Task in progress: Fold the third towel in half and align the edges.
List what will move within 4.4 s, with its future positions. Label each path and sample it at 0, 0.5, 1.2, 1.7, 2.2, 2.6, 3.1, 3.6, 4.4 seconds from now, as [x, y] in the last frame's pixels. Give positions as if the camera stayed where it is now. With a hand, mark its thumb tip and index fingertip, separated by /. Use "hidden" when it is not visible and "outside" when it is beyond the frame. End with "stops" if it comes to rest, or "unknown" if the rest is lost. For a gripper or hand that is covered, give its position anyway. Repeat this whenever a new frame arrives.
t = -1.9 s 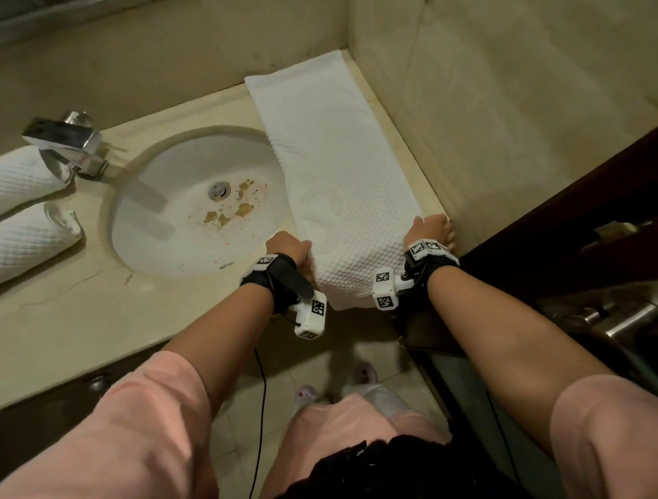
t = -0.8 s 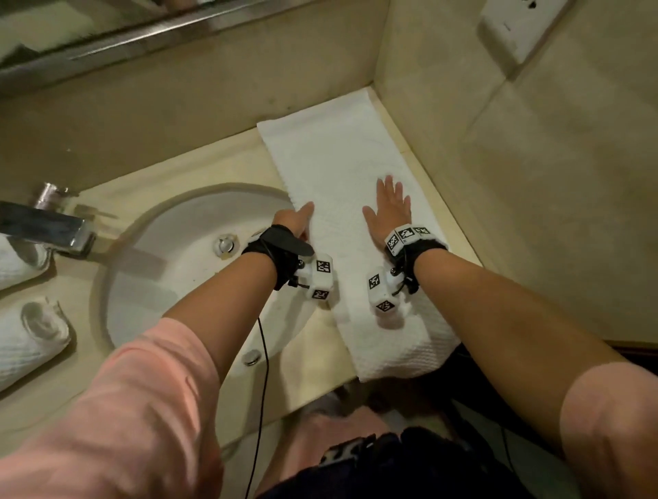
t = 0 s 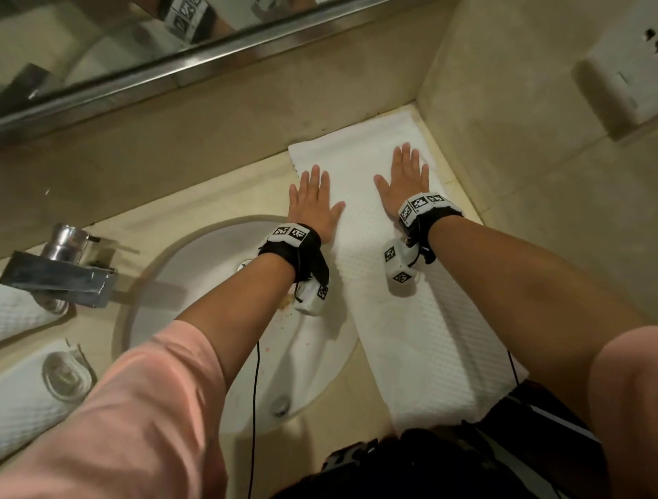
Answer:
white textured towel: [396, 283] [394, 280] [409, 283] [438, 330] [437, 328] [430, 313] [433, 346] [429, 376] [475, 496]
left hand: [339, 200]/[323, 172] [340, 196]/[320, 163] [404, 320]/[388, 271] [444, 433]/[422, 378] [404, 466]/[408, 455] [433, 442]/[407, 425] [430, 447]/[432, 444] [441, 497]/[425, 465] outside
right hand: [380, 177]/[400, 151] [384, 159]/[405, 134] [458, 316]/[470, 287] [495, 402]/[509, 370] [492, 394]/[514, 363] [504, 400]/[506, 379] [515, 425]/[523, 411] [532, 486]/[550, 497] outside

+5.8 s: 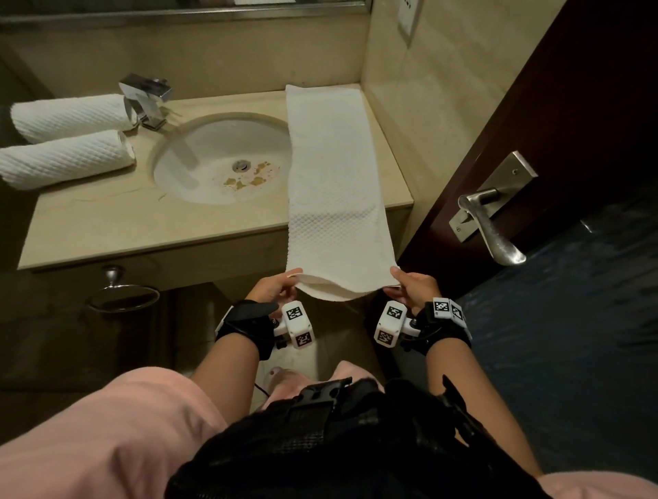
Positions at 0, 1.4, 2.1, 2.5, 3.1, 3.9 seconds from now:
white textured towel: [334, 192] [333, 189] [336, 188] [338, 179] [337, 176] [335, 184]
left hand: [296, 284]/[299, 276] [277, 284]/[289, 275] [291, 267]/[298, 268] [306, 240]/[310, 246] [281, 235]/[292, 236] [289, 256]/[291, 254]
right hand: [392, 270]/[391, 278] [391, 276]/[389, 290] [379, 293]/[378, 297] [357, 283]/[348, 298] [353, 276]/[352, 281] [387, 286]/[384, 290]

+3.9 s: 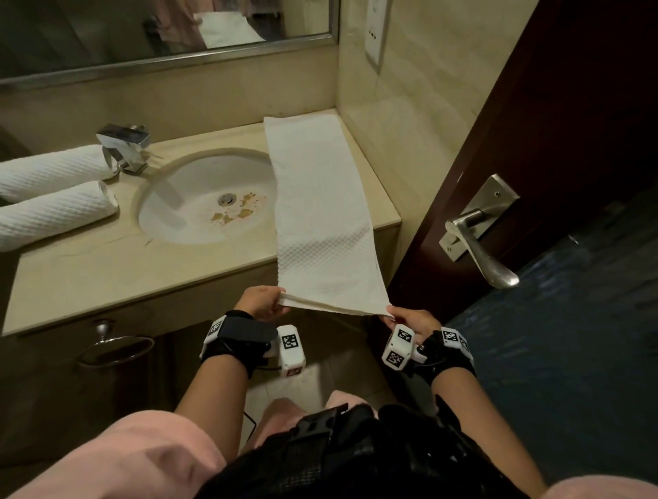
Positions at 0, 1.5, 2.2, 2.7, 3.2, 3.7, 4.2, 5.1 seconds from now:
left hand: [283, 292]/[285, 291] [288, 337]/[295, 329] [287, 319]/[293, 324] [290, 313]/[291, 319] [285, 327]/[289, 317] [277, 333]/[294, 327] [298, 328]/[293, 320] [298, 319]/[293, 309]
right hand: [386, 310]/[383, 314] [390, 320]/[385, 315] [396, 313]/[393, 307] [392, 303]/[393, 303] [387, 305]/[389, 305] [388, 305]/[381, 303] [383, 314]/[382, 305] [382, 295]/[388, 289]

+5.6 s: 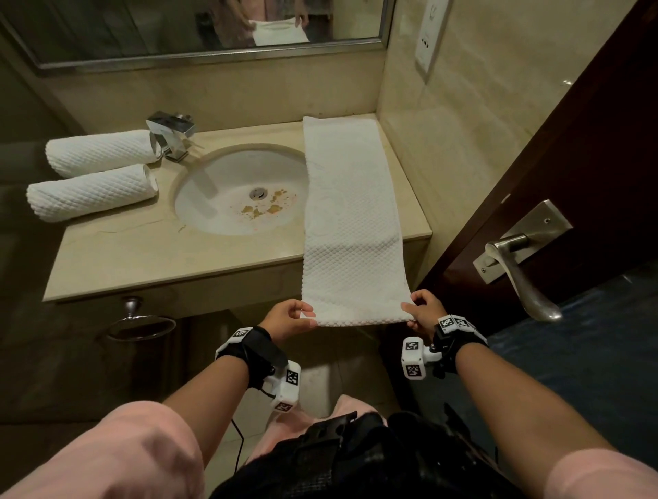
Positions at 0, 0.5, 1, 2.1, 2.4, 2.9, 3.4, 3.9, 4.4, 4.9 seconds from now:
left hand: [316, 324]/[312, 312] [316, 330]/[312, 318] [314, 328]/[310, 316] [308, 308]/[304, 307] [308, 305]/[302, 308] [308, 303]/[303, 306] [307, 298]/[301, 303] [305, 303]/[303, 310] [309, 301]/[313, 296] [302, 303]/[312, 300]
right hand: [403, 304]/[409, 303] [417, 306]/[417, 313] [413, 316]/[397, 304] [412, 307]/[397, 305] [407, 303]/[402, 303] [406, 307]/[404, 304] [404, 303]/[404, 311] [394, 303]/[400, 310] [403, 304]/[393, 303] [392, 315]/[391, 300]

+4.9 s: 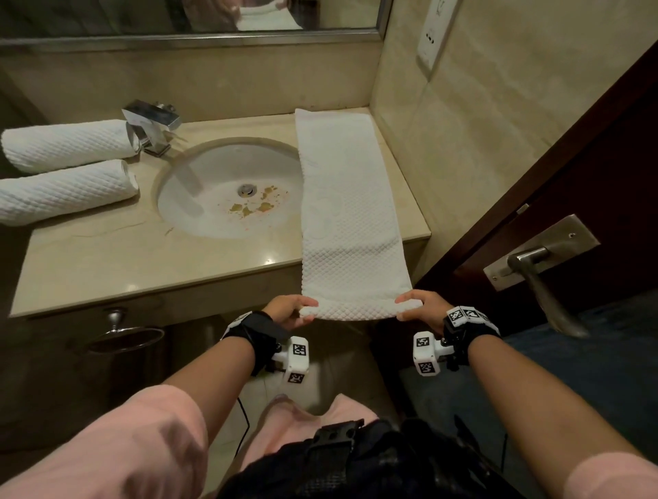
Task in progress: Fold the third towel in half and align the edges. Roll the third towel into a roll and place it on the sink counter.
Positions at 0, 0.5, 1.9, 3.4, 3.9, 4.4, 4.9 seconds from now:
white textured towel: [350, 216] [344, 209] [352, 204] [351, 201] stops
left hand: [305, 310]/[316, 307] [315, 297]/[314, 295] [335, 282]/[320, 281] [343, 281]/[352, 274] [342, 278]/[348, 273] [351, 283]/[345, 272] [358, 276]/[356, 261]
right hand: [398, 321]/[396, 305] [397, 299]/[402, 298] [396, 279]/[399, 283] [395, 272]/[402, 282] [411, 275]/[413, 276] [406, 260]/[405, 277] [396, 263]/[411, 283]

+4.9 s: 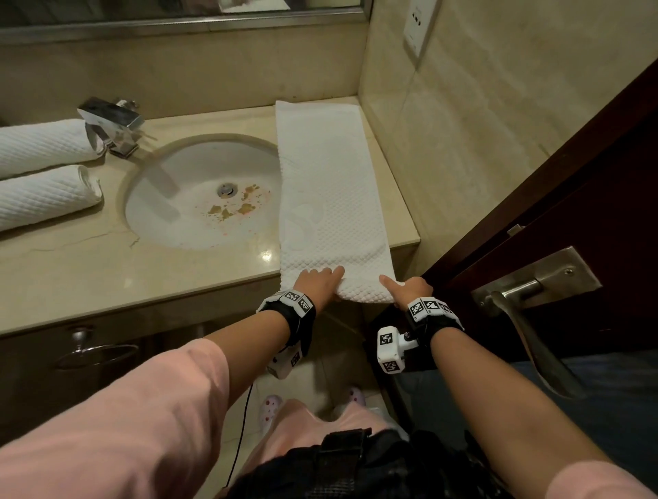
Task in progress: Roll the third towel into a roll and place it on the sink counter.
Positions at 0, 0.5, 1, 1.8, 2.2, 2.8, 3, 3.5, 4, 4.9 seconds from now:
white textured towel: [331, 204] [330, 202] [328, 200] [327, 195] [328, 192] [327, 190] [327, 189] [326, 185] [324, 182] [318, 180]
left hand: [337, 291]/[336, 274] [330, 299]/[337, 278] [337, 295]/[330, 273] [337, 307]/[332, 268] [333, 275]/[331, 259] [331, 264]/[325, 256] [341, 270]/[326, 258] [327, 259]/[330, 248] [327, 261]/[327, 238] [303, 271]/[315, 258]
right hand: [378, 276]/[397, 296] [387, 270]/[399, 275] [370, 267]/[392, 265] [348, 281]/[353, 258] [367, 287]/[357, 274] [357, 273]/[350, 258] [360, 273]/[348, 252] [356, 245]/[350, 245] [353, 263]/[347, 247] [346, 240]/[348, 243]

